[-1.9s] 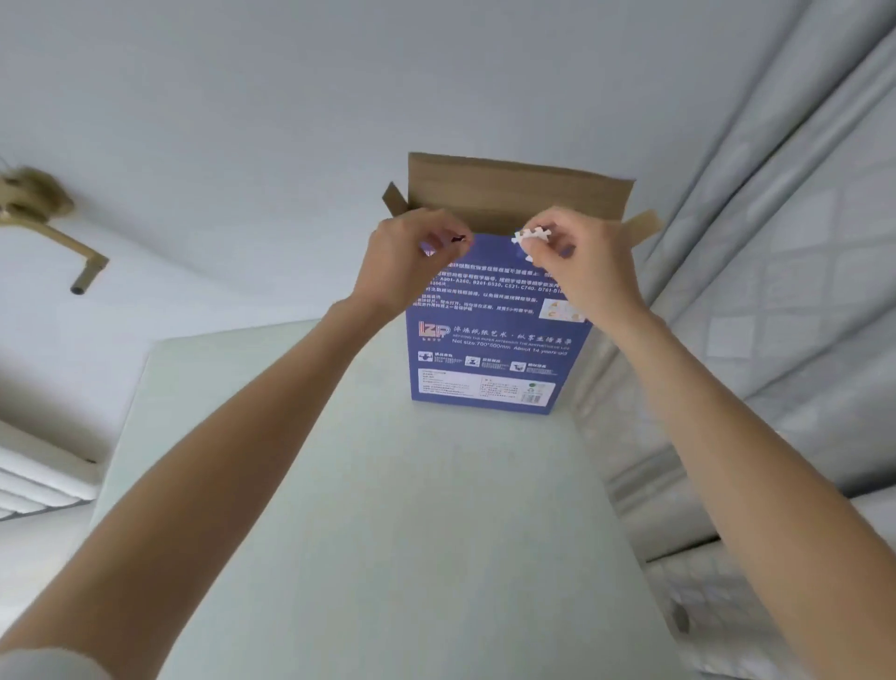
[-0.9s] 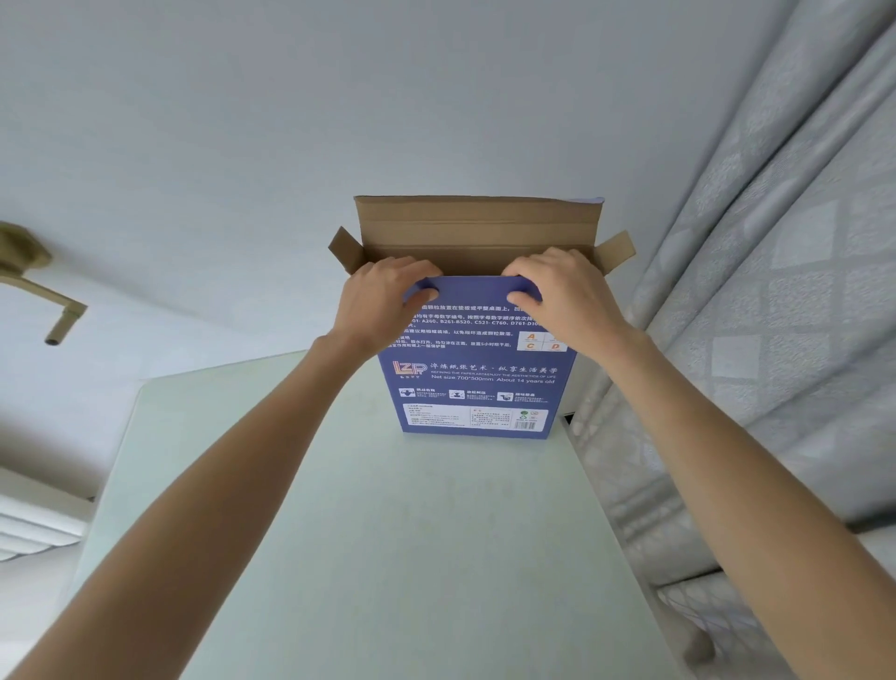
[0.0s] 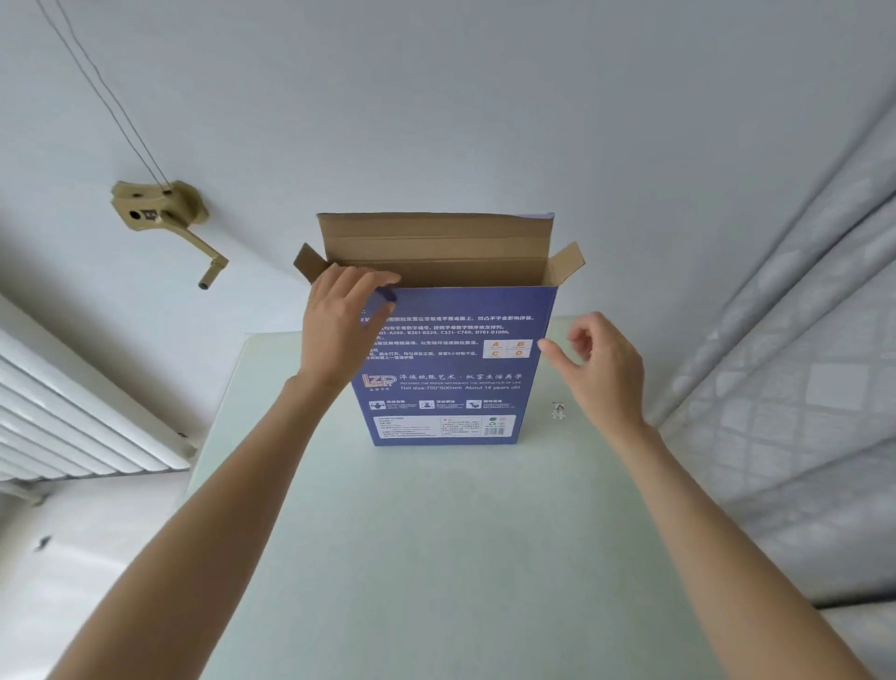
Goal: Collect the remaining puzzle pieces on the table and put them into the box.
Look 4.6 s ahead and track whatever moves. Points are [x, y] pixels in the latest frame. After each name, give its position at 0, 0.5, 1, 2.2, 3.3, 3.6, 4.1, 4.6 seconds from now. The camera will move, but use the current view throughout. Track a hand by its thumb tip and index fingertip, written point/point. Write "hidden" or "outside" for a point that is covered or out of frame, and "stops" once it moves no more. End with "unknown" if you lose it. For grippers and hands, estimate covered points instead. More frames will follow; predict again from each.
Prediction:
purple jigsaw puzzle box: [445, 351] [434, 353] [371, 359] [327, 377] [316, 353] [331, 359] [366, 365] [360, 371]
bunch of orange and white puzzle pieces: hidden hidden hidden [455, 430] [455, 430] [455, 430] [482, 470] [476, 477]
left hand: [384, 298]/[386, 281] [366, 318]/[348, 308] [396, 363]/[339, 306] [334, 461]/[290, 453] [329, 442]/[279, 423] [351, 450]/[297, 431] [398, 451]/[342, 448] [391, 497]/[359, 495]
right hand: [544, 339]/[572, 338] [502, 353]/[534, 311] [399, 390]/[441, 341] [480, 453]/[461, 433] [429, 462]/[416, 435] [454, 426]/[451, 403] [483, 490]/[471, 469] [544, 451]/[537, 435]

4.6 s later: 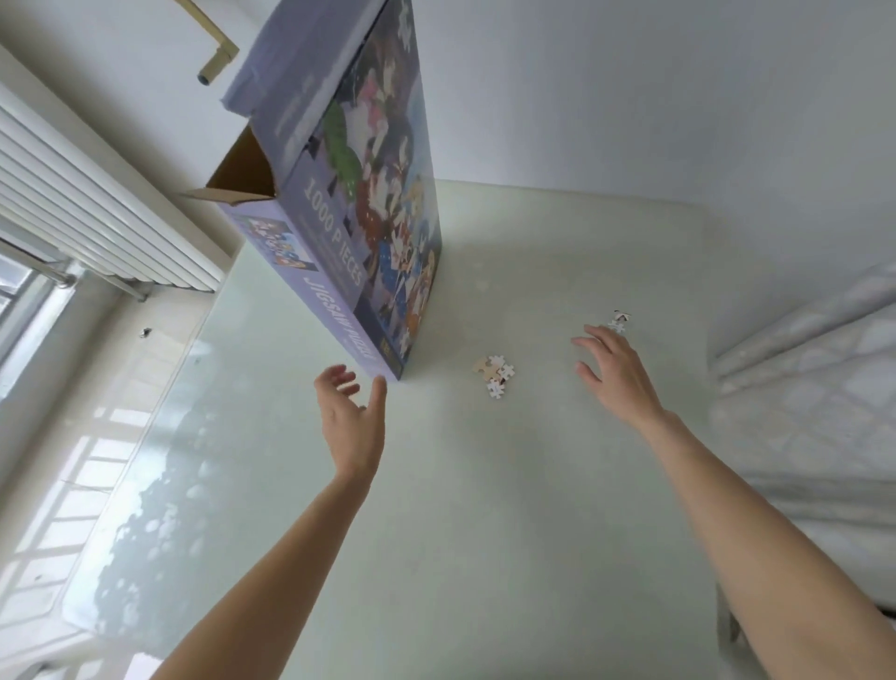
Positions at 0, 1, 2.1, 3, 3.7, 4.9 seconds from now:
bunch of orange and white puzzle pieces: [494, 374] [497, 392] [487, 402] [490, 402] [488, 377] [52, 191]
bunch of dark and white puzzle pieces: [617, 322] [536, 393] [542, 413] [540, 423] [514, 395] [385, 221]
left hand: [379, 376]/[346, 366] [510, 413]/[500, 375] [498, 410]/[488, 394] [498, 408]/[493, 390] [497, 387]/[493, 370] [116, 170]/[106, 187]
right hand: [582, 367]/[579, 346] [536, 401]/[531, 383] [545, 412]/[546, 406] [537, 417]/[549, 407] [516, 408]/[517, 405] [377, 221]/[374, 214]

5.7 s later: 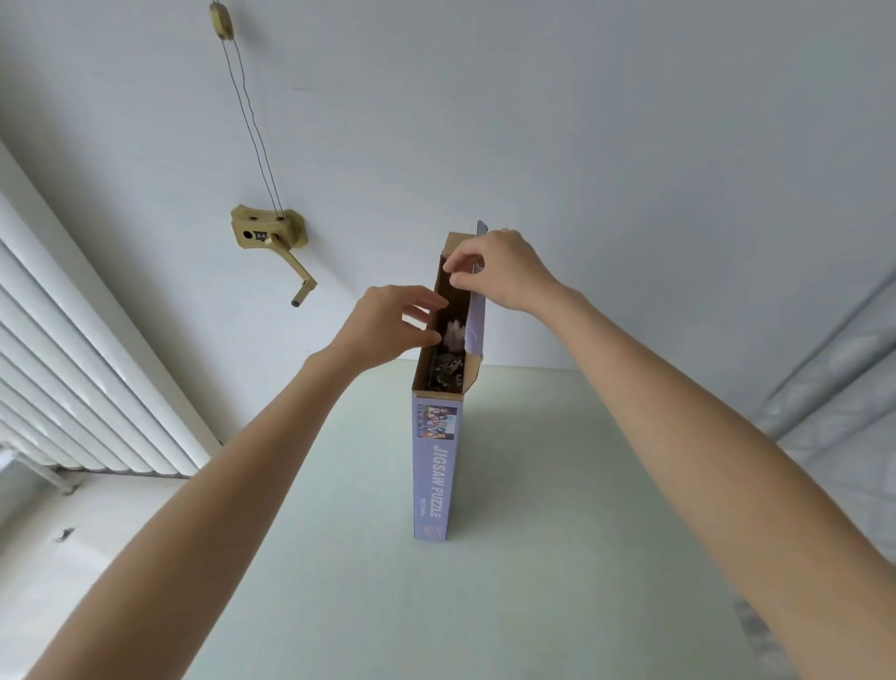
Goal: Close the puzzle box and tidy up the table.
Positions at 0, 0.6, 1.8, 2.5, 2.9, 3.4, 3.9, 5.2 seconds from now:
purple jigsaw puzzle box: [445, 407] [447, 403] [505, 364] [508, 364] [510, 366] [510, 365] [510, 363] [504, 414]
left hand: [438, 333]/[444, 304] [444, 381]/[439, 370] [555, 323]/[563, 322] [446, 282]/[410, 248] [445, 268]/[453, 271] [457, 270]/[456, 259] [460, 268]/[457, 262] [427, 407]/[404, 371]
right hand: [455, 276]/[447, 271] [461, 349]/[478, 299] [616, 285]/[634, 266] [614, 311]/[617, 275] [612, 290]/[616, 283] [607, 302]/[612, 310] [611, 303]/[618, 311] [604, 437]/[614, 403]

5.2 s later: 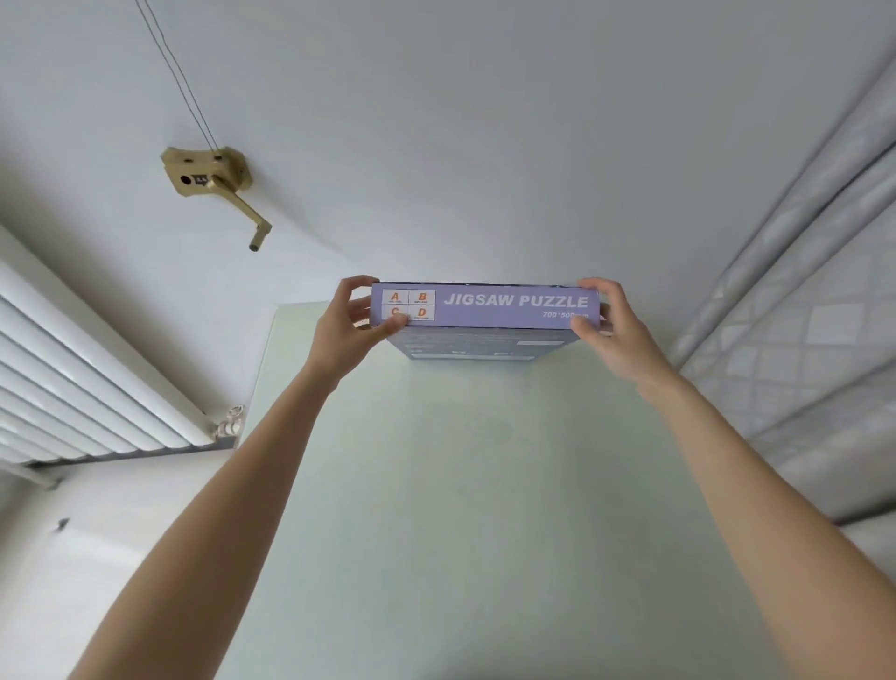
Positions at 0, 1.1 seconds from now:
purple jigsaw puzzle box: [479, 322] [485, 426]
left hand: [407, 317]/[379, 288] [431, 501]/[414, 474]
right hand: [571, 319]/[577, 289] [567, 500]/[563, 471]

